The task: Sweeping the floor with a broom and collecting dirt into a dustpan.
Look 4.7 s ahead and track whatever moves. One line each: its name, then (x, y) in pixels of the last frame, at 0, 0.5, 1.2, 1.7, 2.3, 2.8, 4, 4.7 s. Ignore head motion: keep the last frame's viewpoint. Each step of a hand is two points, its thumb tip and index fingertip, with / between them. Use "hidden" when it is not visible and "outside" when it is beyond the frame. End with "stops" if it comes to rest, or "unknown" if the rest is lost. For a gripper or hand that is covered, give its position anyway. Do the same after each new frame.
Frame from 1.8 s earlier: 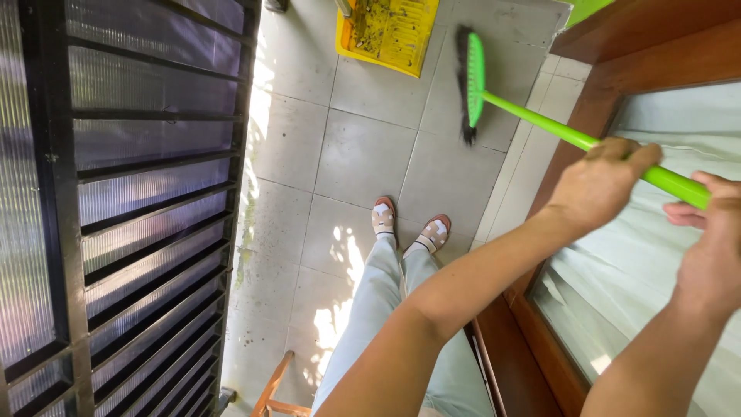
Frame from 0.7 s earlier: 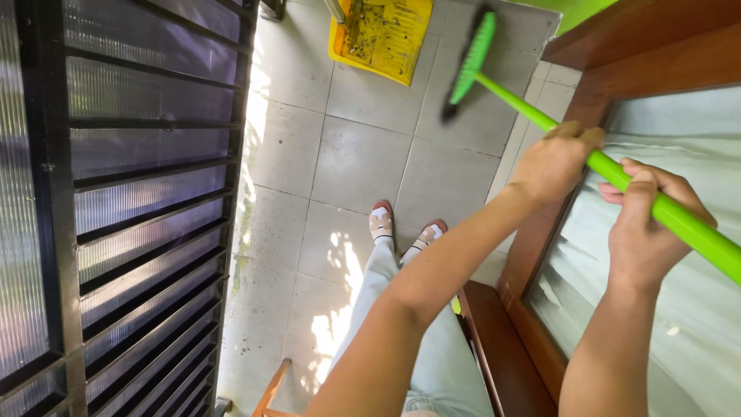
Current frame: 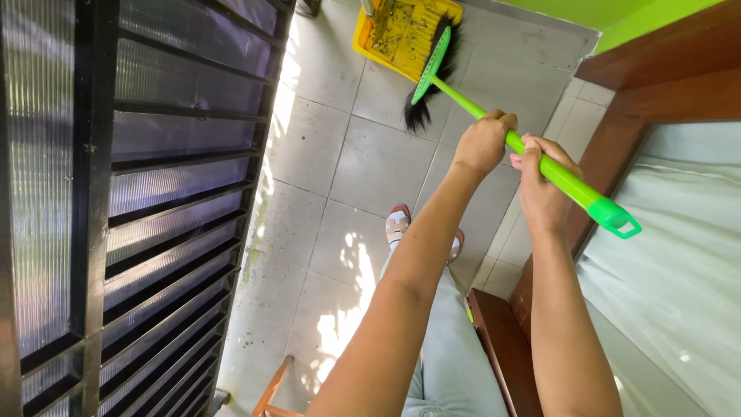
green broom with black bristles: (475, 110) (435, 102) (515, 119) (466, 105) (532, 113) (471, 99) (461, 85) (412, 69)
yellow long-handled dustpan: (402, 35) (370, 30) (331, 14) stops
left hand: (495, 142)/(512, 130) (461, 130)/(473, 122) (546, 158)/(567, 143) (490, 133)/(498, 131) (565, 155)/(580, 147) (487, 132)/(504, 125) (477, 118)/(496, 109) (433, 101)/(449, 93)
right hand: (533, 144)/(524, 138) (485, 131)/(479, 127) (603, 167)/(600, 154) (526, 159)/(516, 146) (618, 182)/(603, 165) (526, 145)/(516, 139) (514, 124)/(504, 123) (459, 107)/(450, 106)

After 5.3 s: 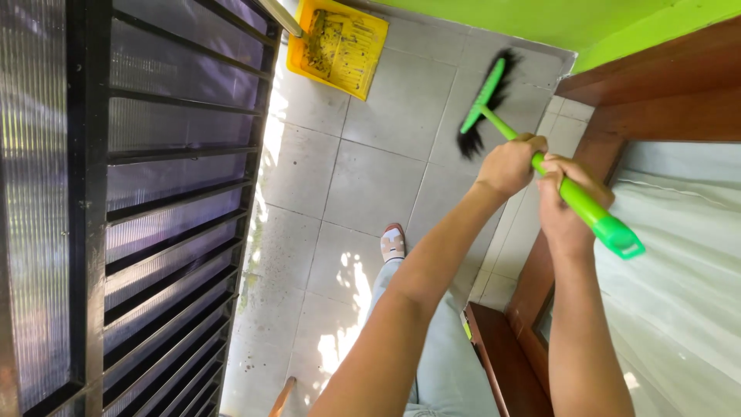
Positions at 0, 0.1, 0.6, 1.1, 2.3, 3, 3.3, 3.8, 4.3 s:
green broom with black bristles: (511, 134) (488, 129) (474, 127) (539, 129) (480, 116) (484, 132) (440, 130) (506, 125) (441, 135)
left hand: (533, 163)/(539, 156) (511, 157)/(518, 148) (501, 154)/(512, 149) (558, 157)/(568, 144) (510, 138)/(510, 126) (516, 151)/(525, 141) (467, 148)/(475, 141) (544, 150)/(556, 130) (467, 160)/(471, 147)
right hand: (555, 174)/(547, 165) (537, 176)/(529, 163) (553, 176)/(539, 174) (565, 159)/(560, 158) (510, 141)/(504, 139) (546, 151)/(534, 156) (489, 157)/(480, 156) (593, 159)/(581, 148) (482, 177)/(479, 167)

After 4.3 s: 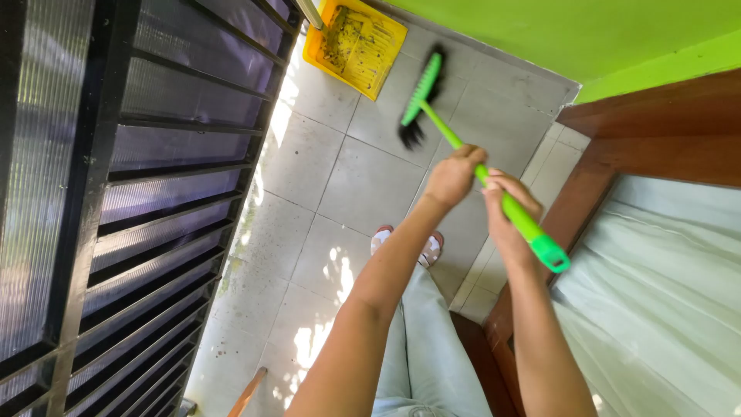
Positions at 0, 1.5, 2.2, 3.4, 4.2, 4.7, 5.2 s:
green broom with black bristles: (456, 142) (592, 185) (488, 160) (439, 160) (479, 168) (599, 236) (541, 201)
left hand: (475, 171)/(481, 160) (608, 217)/(627, 216) (503, 187)/(511, 187) (484, 190)/(490, 180) (503, 202)/(519, 198) (592, 270)/(616, 265) (521, 230)/(536, 226)
right hand: (492, 188)/(490, 179) (670, 251)/(654, 249) (542, 220)/(536, 213) (526, 216)/(523, 202) (559, 240)/(551, 236) (625, 278)/(624, 280) (550, 239)/(549, 241)

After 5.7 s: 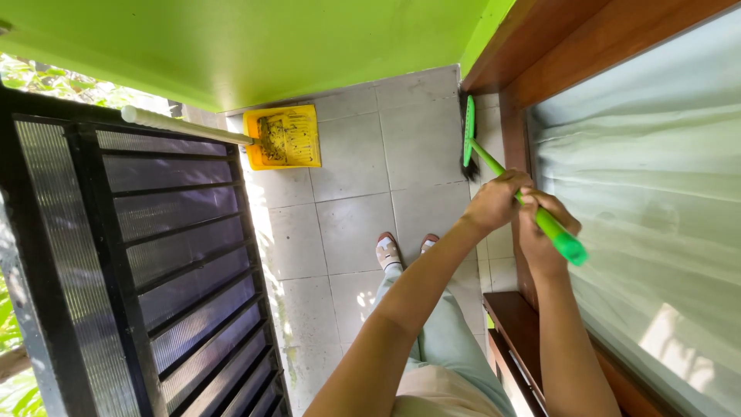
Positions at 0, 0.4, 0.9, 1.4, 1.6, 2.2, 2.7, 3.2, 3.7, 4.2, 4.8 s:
green broom with black bristles: (499, 169) (442, 175) (435, 171) (344, 188) (321, 197) (383, 188) (353, 195) (466, 192) (372, 202) (418, 183) (352, 196)
left hand: (517, 196)/(532, 187) (460, 198)/(468, 194) (472, 191)/(481, 186) (379, 201)/(379, 198) (358, 209)/(358, 206) (418, 206)/(419, 197) (389, 211)/(390, 208) (492, 214)/(500, 206) (406, 219)/(408, 217) (446, 206)/(453, 199) (392, 208)/(397, 200)
right hand: (529, 195)/(523, 202) (459, 203)/(456, 203) (467, 205)/(465, 203) (362, 221)/(355, 216) (347, 226)/(340, 220) (395, 213)/(392, 215) (388, 228)/(383, 220) (488, 216)/(487, 216) (409, 238)/(405, 232) (426, 221)/(421, 218) (390, 226)/(388, 223)

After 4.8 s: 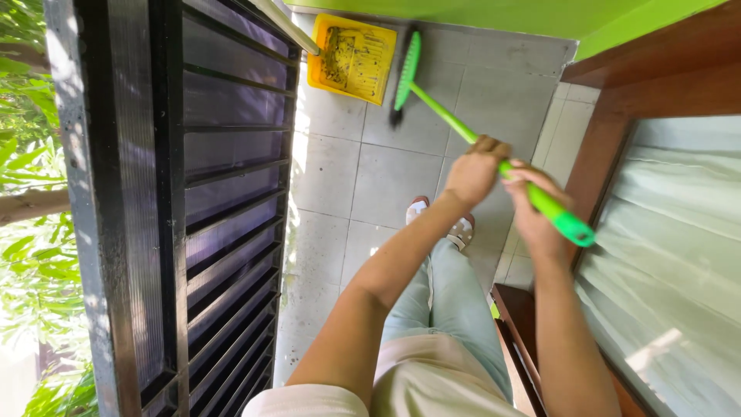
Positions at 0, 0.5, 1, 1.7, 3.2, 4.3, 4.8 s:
green broom with black bristles: (468, 134) (498, 130) (446, 133) (447, 133) (515, 178) (552, 198) (528, 193)
left hand: (495, 164)/(507, 156) (523, 164)/(525, 154) (475, 163)/(483, 158) (469, 166)/(477, 156) (531, 212)/(545, 208) (567, 240)/(588, 234) (521, 227)/(538, 226)
right hand: (510, 179)/(510, 175) (520, 165)/(515, 166) (489, 174)/(485, 177) (470, 171)/(467, 172) (560, 226)/(559, 227) (608, 259)/(612, 250) (550, 240)/(547, 238)

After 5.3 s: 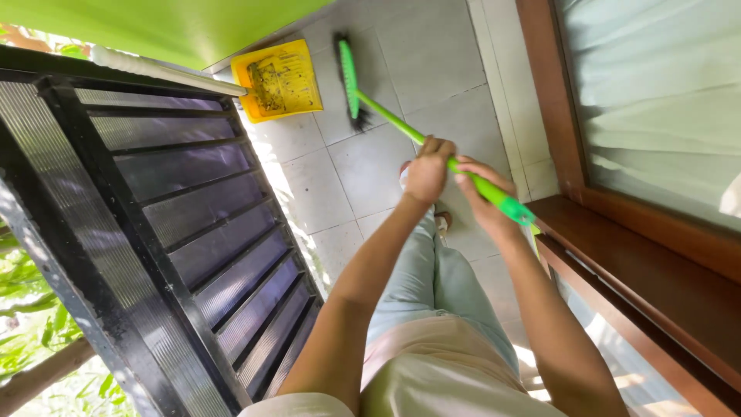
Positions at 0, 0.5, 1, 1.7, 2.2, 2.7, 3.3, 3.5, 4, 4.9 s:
green broom with black bristles: (418, 138) (537, 161) (464, 163) (502, 173) (523, 175) (564, 195) (566, 222) (591, 265) (619, 290) (592, 294)
left hand: (445, 158)/(451, 155) (548, 196)/(555, 189) (481, 189)/(484, 188) (487, 204)/(499, 205) (510, 208)/(525, 209) (529, 218)/(545, 224) (531, 246)/(547, 248) (555, 289)/(569, 295) (600, 315)/(595, 315) (557, 312)/(569, 318)
right hand: (460, 176)/(458, 169) (557, 194)/(556, 193) (502, 201)/(501, 197) (517, 211)/(516, 209) (563, 232)/(560, 231) (580, 243)/(571, 238) (608, 286)/(598, 278) (639, 330)/(626, 324) (646, 330)/(644, 327) (613, 333)/(607, 330)

